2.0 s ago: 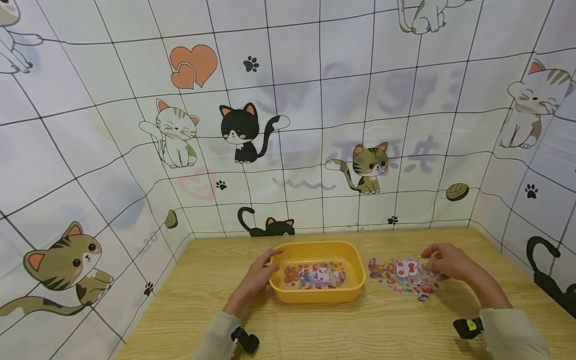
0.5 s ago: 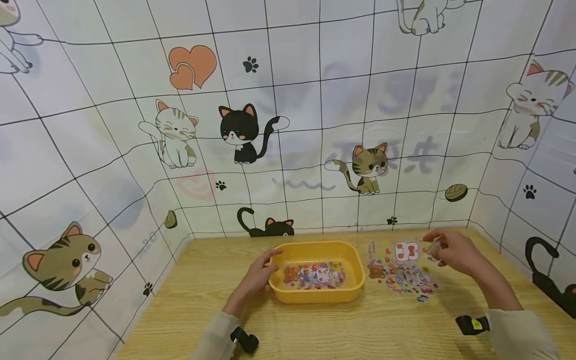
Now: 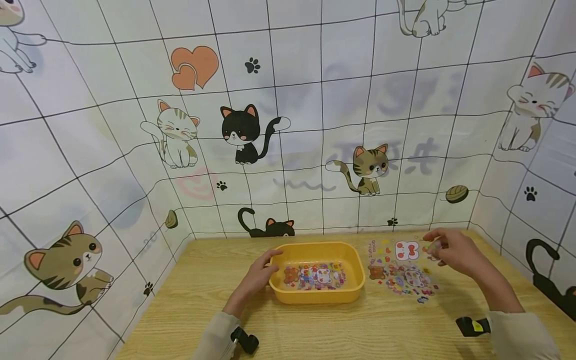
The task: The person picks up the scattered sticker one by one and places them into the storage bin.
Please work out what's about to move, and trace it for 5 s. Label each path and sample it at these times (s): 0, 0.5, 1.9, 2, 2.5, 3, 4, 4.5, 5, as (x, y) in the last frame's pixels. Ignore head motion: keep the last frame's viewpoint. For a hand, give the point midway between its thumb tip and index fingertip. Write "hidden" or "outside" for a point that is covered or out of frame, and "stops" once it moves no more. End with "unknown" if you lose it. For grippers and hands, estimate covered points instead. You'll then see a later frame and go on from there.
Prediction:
clear sticker sheet with white cat and red bow: (401, 251) (401, 250) (391, 252) (390, 252) (382, 250) (375, 251) (367, 242) (356, 232) (331, 234)
right hand: (431, 245) (430, 245) (418, 246) (417, 246) (408, 243) (399, 242) (383, 230) (368, 220) (349, 221)

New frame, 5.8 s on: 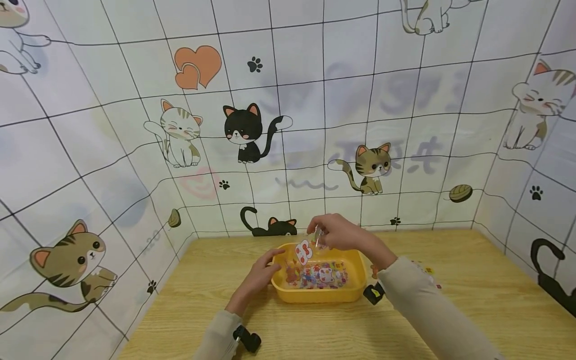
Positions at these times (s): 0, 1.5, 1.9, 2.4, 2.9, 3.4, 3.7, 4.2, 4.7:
clear sticker sheet with white cat and red bow: (301, 255) (315, 274) stops
right hand: (319, 237) (338, 263) (342, 262) (342, 269) (343, 270) (342, 265) (342, 261) (349, 255) (376, 257)

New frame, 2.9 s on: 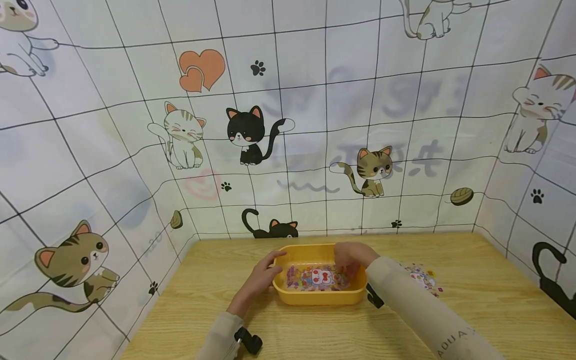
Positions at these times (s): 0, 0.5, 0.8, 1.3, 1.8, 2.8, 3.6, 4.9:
right hand: (344, 272) (344, 267) (343, 263) (351, 257) (377, 259) (422, 273) (423, 278) (425, 280)

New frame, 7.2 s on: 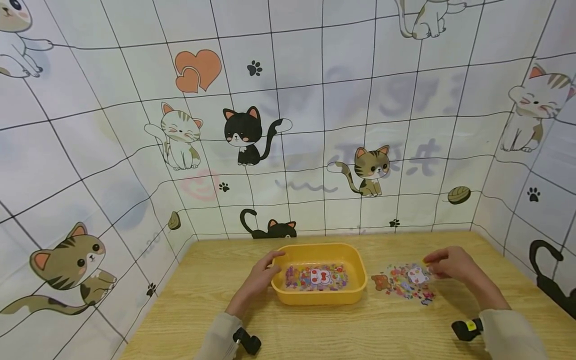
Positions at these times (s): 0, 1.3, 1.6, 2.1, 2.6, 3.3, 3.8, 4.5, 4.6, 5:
clear sticker sheet with brown bear and white figure: (402, 277) (401, 257) (399, 255) (398, 250) (397, 246) (383, 250) (364, 253) (329, 255) (325, 255) (312, 260)
right hand: (431, 264) (432, 246) (431, 244) (429, 239) (429, 235) (414, 236) (390, 238) (350, 236) (346, 236) (332, 239)

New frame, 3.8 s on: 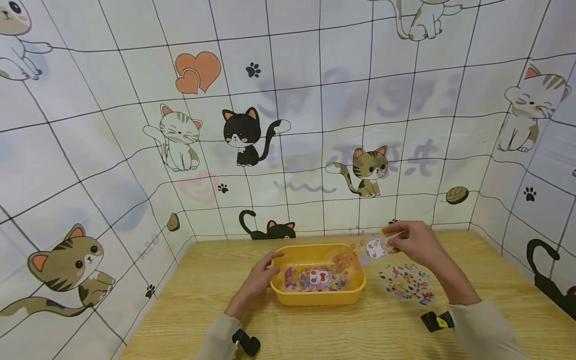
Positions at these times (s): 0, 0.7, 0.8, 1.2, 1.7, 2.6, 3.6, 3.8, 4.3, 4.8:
clear sticker sheet with brown bear and white figure: (363, 253) (328, 255) (324, 255) (311, 260) (310, 263) (310, 268) (311, 273) (312, 274) stops
right hand: (388, 238) (349, 236) (344, 236) (330, 239) (327, 243) (327, 247) (335, 257) (334, 261) (336, 263) (338, 265)

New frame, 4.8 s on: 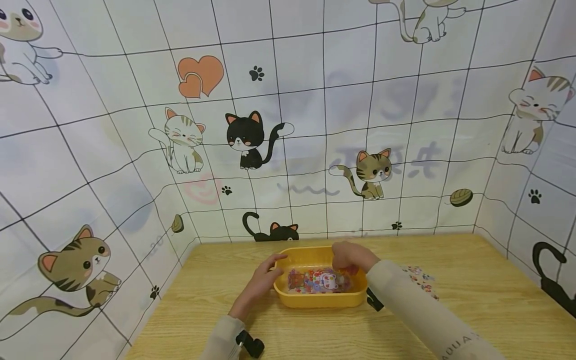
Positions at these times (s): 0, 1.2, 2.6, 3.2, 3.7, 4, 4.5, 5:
right hand: (342, 267) (343, 271) (348, 266) (374, 256) (392, 256) (409, 260) (421, 271) (419, 277)

